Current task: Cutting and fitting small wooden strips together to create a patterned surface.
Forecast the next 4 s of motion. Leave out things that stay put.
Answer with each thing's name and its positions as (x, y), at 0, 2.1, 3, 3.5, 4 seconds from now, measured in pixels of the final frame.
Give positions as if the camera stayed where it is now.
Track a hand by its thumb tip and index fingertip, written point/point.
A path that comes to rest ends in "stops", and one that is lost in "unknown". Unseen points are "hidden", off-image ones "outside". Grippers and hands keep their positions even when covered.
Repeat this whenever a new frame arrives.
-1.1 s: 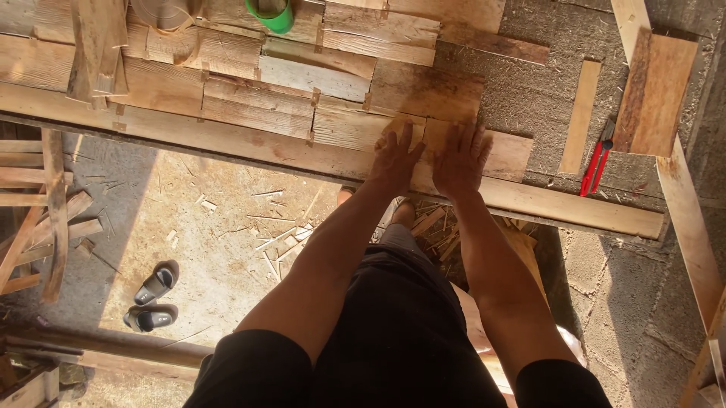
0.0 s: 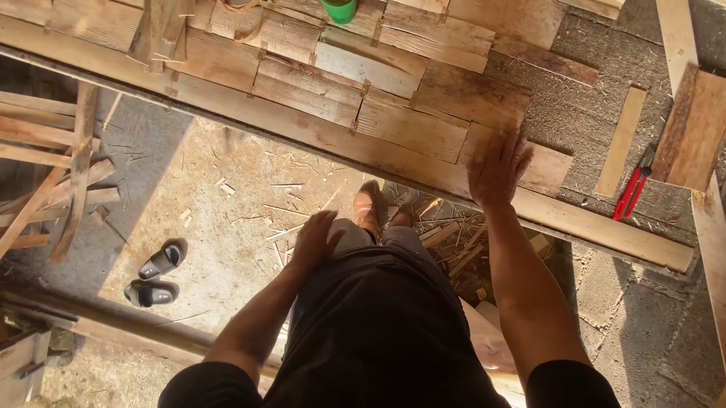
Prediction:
red utility knife: (633, 188) (634, 179) (347, 228) (236, 151) (213, 97)
left hand: (343, 232)/(335, 212) (306, 305)/(301, 303) (246, 273)/(243, 272) (247, 259)/(245, 262) (145, 98)/(145, 95)
right hand: (477, 151)/(501, 128) (648, 187)/(674, 197) (364, 229)/(370, 226) (266, 163)/(268, 156) (246, 121)/(251, 116)

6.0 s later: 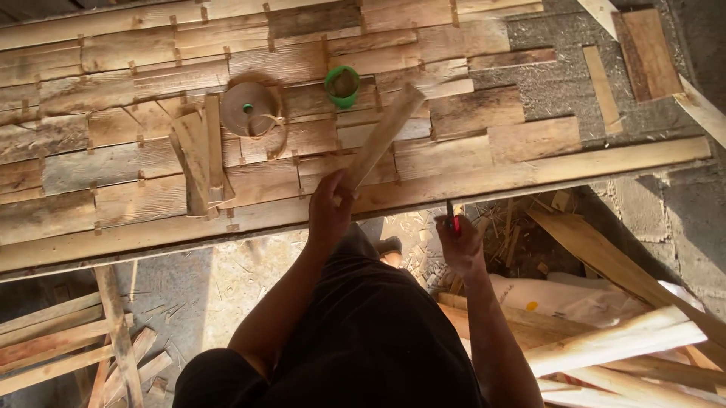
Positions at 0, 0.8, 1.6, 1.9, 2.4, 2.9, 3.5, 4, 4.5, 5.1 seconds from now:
red utility knife: (454, 221) (531, 121) (563, 119) (582, 109) (565, 96) (551, 89) (544, 94) (543, 92) (545, 92) (555, 89)
light tan wooden strip: (383, 136) (455, 121) (493, 121) (521, 106) (509, 96) (496, 94) (490, 99) (488, 105) (487, 105) (493, 102)
left hand: (354, 193)/(344, 170) (402, 137)/(405, 111) (442, 130)/(438, 128) (467, 113)/(465, 109) (455, 126)/(449, 98) (461, 125)/(449, 100) (463, 121)/(455, 97) (463, 123)/(452, 101) stops
right hand: (438, 225)/(438, 221) (507, 115)/(512, 111) (544, 115)/(545, 108) (565, 101)/(567, 96) (550, 93)/(559, 87) (535, 90)/(542, 81) (528, 96)/(536, 90) (531, 96)/(538, 100) (532, 94)/(537, 95) (536, 91)/(542, 91)

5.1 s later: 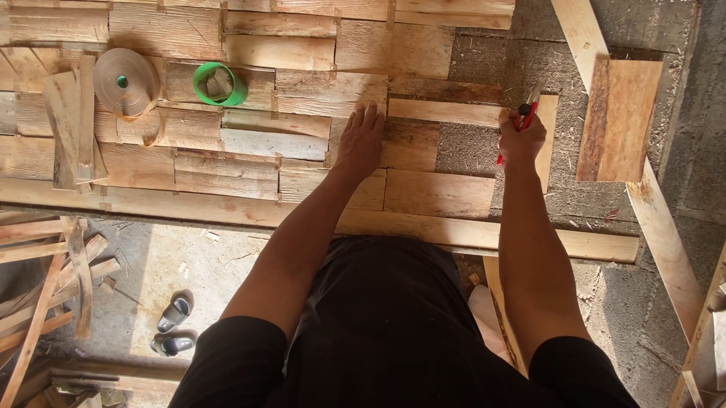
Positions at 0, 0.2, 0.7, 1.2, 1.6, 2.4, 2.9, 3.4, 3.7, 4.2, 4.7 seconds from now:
red utility knife: (525, 117) (526, 115) (519, 113) (514, 112) (516, 114) (514, 116) (513, 119) (516, 114) (511, 107) (509, 109) (499, 111)
left hand: (383, 140)/(380, 112) (382, 142)/(379, 113) (382, 142)/(387, 114) (380, 143)/(385, 115) (382, 143)/(386, 116) (380, 143)/(383, 127) (402, 146)/(402, 116) (396, 133)/(406, 120) (403, 144)/(407, 123) stops
right hand: (501, 112)/(510, 114) (501, 111)/(510, 112) (496, 113)/(505, 118) (491, 114)/(502, 121) (492, 119)/(503, 119) (490, 120)/(507, 115) (489, 122)/(507, 117) (499, 114)/(510, 116) (498, 111)/(508, 117) (498, 111)/(505, 119) (494, 117)/(501, 102)

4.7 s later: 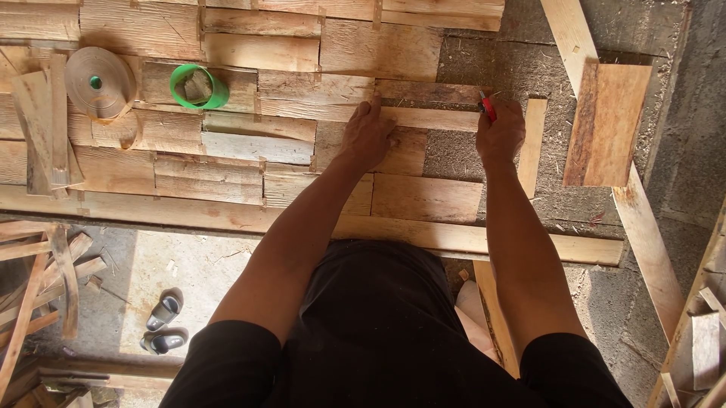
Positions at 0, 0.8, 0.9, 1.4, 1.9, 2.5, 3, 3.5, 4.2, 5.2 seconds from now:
red utility knife: (489, 108) (507, 103) (488, 102) (419, 103) (420, 102) (416, 105) (415, 105) (414, 103) (464, 110) (538, 193)
light tan wooden strip: (431, 119) (432, 119) (431, 120) (414, 118) (416, 115) (415, 116) (415, 116) (414, 116) (428, 114) (427, 113)
dark brown wooden strip: (431, 93) (431, 94) (430, 94) (429, 90) (429, 89) (430, 88) (430, 88) (430, 88) (427, 78) (427, 78)
left hand: (393, 145)/(394, 121) (389, 144)/(391, 121) (391, 144)/(392, 122) (393, 142)/(391, 122) (390, 144)/(390, 114) (389, 147)/(393, 116) (387, 147)/(393, 117) (386, 150)/(392, 120) (387, 143)/(392, 111) (391, 145)/(395, 106)
right hand: (484, 114)/(490, 98) (497, 104)/(503, 104) (479, 105)/(484, 104) (418, 109)/(421, 88) (419, 108)/(423, 86) (421, 106)/(423, 85) (423, 109)/(422, 84) (419, 101)/(420, 89) (460, 113)/(465, 103) (538, 200)/(543, 193)

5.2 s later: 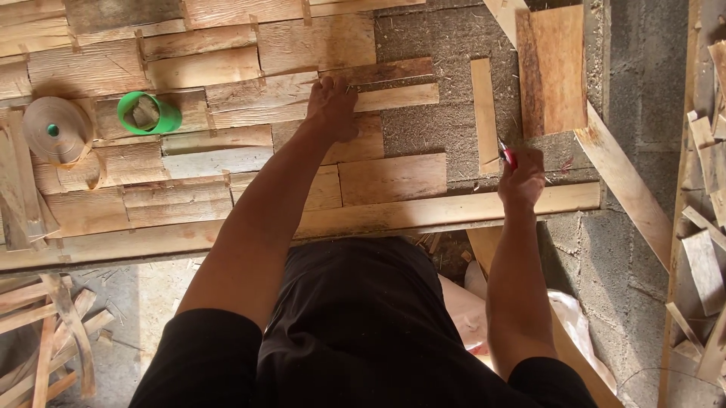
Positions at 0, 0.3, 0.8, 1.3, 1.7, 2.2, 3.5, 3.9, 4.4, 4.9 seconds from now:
red utility knife: (506, 155) (504, 149) (509, 155) (502, 155) (498, 147) (533, 126) (282, 176) (272, 174) (263, 176) (262, 176)
light tan wooden strip: (383, 99) (386, 96) (385, 96) (384, 95) (352, 90) stops
narrow tan wooden slat: (25, 169) (25, 169) (25, 169) (25, 169) (25, 169) hidden outside outside (17, 162) (17, 162)
wide pale veneer piece: (9, 181) (9, 181) (9, 181) (9, 181) (9, 181) (9, 181) (9, 181) (9, 181) (24, 188) (23, 183)
left hand: (350, 133)/(348, 96) (348, 133)/(348, 92) (357, 137)/(349, 95) (364, 127)/(348, 95) (336, 205)/(321, 198) (281, 230)/(270, 233) (46, 194)/(41, 195) (27, 199)/(31, 195) (70, 196)/(68, 196) (44, 207)/(50, 200)
right hand: (507, 162)/(510, 154) (509, 149)/(511, 149) (495, 161)/(510, 157) (484, 160)/(509, 153) (481, 154)/(505, 150) (513, 127)/(523, 130) (272, 184)/(282, 177) (263, 181)/(274, 176) (255, 185)/(265, 179) (253, 185)/(264, 178)

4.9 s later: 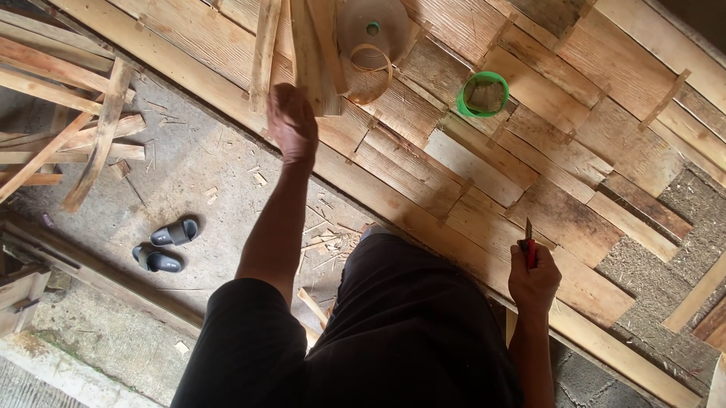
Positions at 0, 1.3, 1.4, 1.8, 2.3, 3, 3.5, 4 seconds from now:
red utility knife: (530, 247) (530, 244) (531, 244) (581, 281) (630, 341) (645, 305) (678, 294) (690, 254)
pale streaked wooden strip: (264, 51) (303, 41) (362, 48) (534, 211) (617, 282) (671, 267) (664, 263) (662, 261)
left hand: (294, 89)/(302, 86) (298, 90)/(298, 80) (330, 98)/(332, 87) (485, 181)/(488, 163) (631, 252)/(640, 228) (613, 287)/(625, 285) (606, 283)/(631, 282) (604, 285)/(630, 281)
right hand: (515, 246)/(522, 245) (516, 242)/(523, 240) (517, 243)/(525, 240) (568, 262)/(593, 251) (620, 331)/(623, 328) (631, 301)/(628, 308) (671, 298)/(693, 288) (679, 263)/(707, 251)

